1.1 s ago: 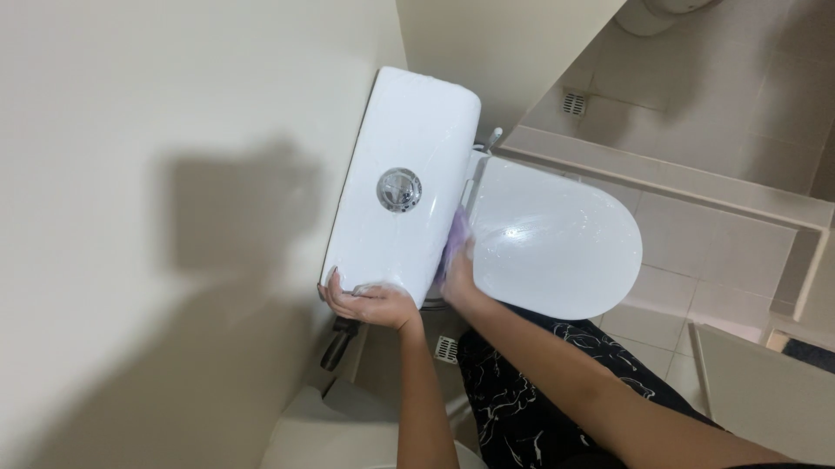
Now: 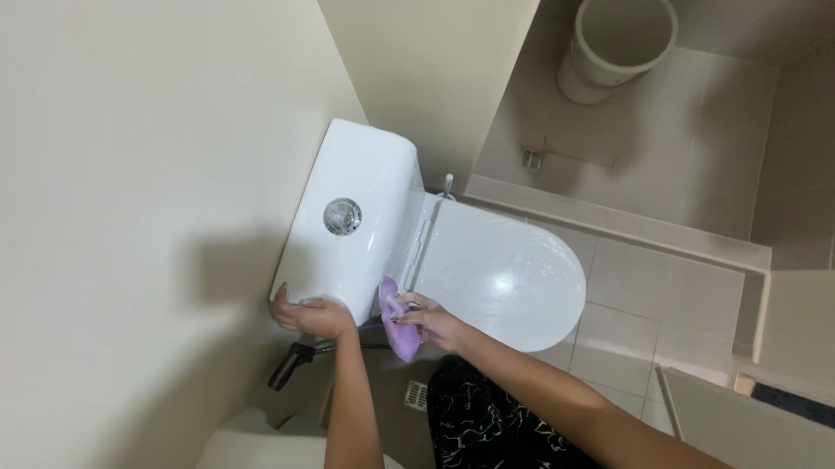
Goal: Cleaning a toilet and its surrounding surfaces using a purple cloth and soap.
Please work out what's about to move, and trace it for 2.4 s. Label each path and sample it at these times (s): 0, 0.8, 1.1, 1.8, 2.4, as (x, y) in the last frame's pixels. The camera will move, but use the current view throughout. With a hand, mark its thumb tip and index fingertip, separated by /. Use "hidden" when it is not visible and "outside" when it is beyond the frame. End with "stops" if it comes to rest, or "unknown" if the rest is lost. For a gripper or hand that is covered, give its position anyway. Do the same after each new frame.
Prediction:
purple cloth: (398, 320) (453, 309) (465, 337) (489, 327) (512, 340)
left hand: (305, 304)/(284, 287) (446, 307)/(443, 296) (467, 341)/(449, 320) (466, 344)/(463, 328) (522, 363)/(500, 333)
right hand: (397, 322)/(395, 300) (458, 306)/(465, 290) (476, 330)/(487, 324) (505, 335)/(521, 332) (515, 325)/(511, 310)

